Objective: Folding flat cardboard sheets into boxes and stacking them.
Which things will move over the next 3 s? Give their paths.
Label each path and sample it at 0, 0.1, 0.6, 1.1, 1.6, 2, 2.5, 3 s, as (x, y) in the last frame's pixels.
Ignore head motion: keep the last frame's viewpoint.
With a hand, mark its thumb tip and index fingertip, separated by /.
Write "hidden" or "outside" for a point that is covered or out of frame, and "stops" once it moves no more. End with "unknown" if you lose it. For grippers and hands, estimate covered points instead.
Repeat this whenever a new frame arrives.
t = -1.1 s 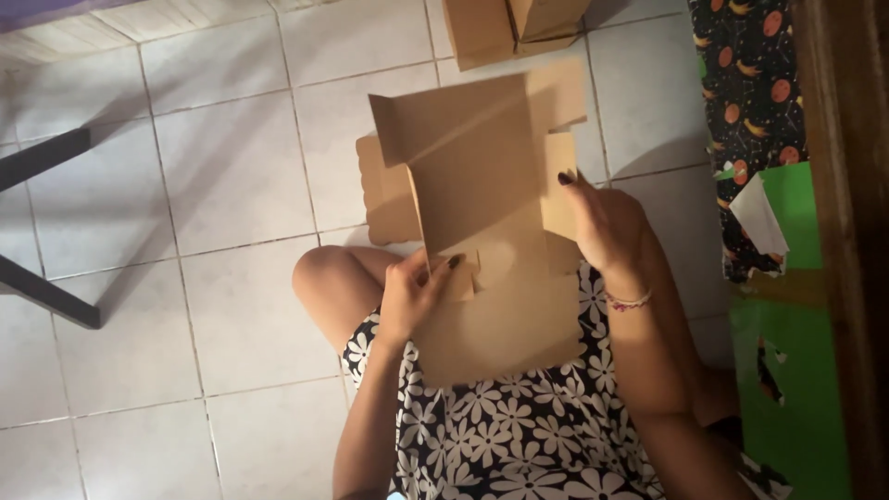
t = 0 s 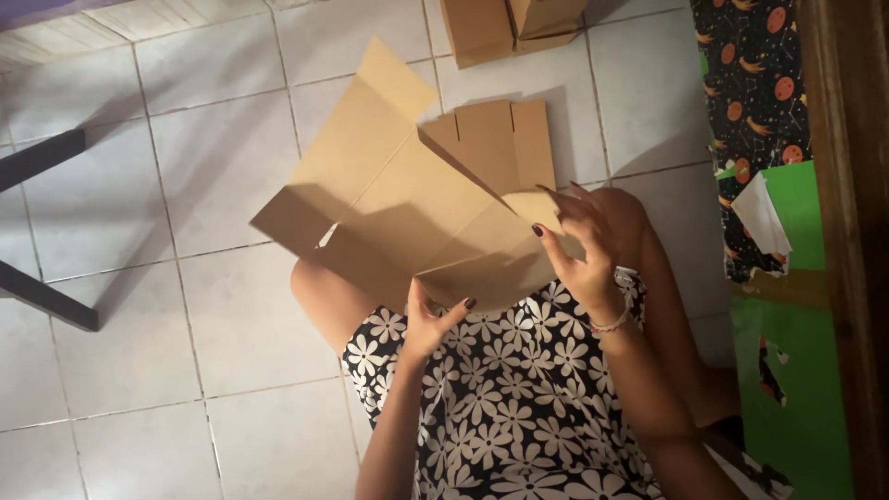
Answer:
partly folded brown cardboard box blank: (417, 208) (420, 213) (451, 210) (473, 223) (465, 221) (461, 238) (447, 217) (453, 228)
left hand: (474, 307)/(443, 265) (475, 305)/(445, 265) (474, 304)/(451, 272) (463, 273)/(449, 303) (443, 270)/(435, 295) (436, 300)/(410, 244) (471, 281)/(436, 239) (442, 279)/(422, 228)
right hand: (535, 227)/(551, 227) (538, 237)/(546, 244) (534, 251)/(546, 236) (516, 266)/(559, 286) (524, 265)/(534, 276) (543, 276)/(577, 286) (547, 254)/(538, 230) (544, 268)/(516, 244)

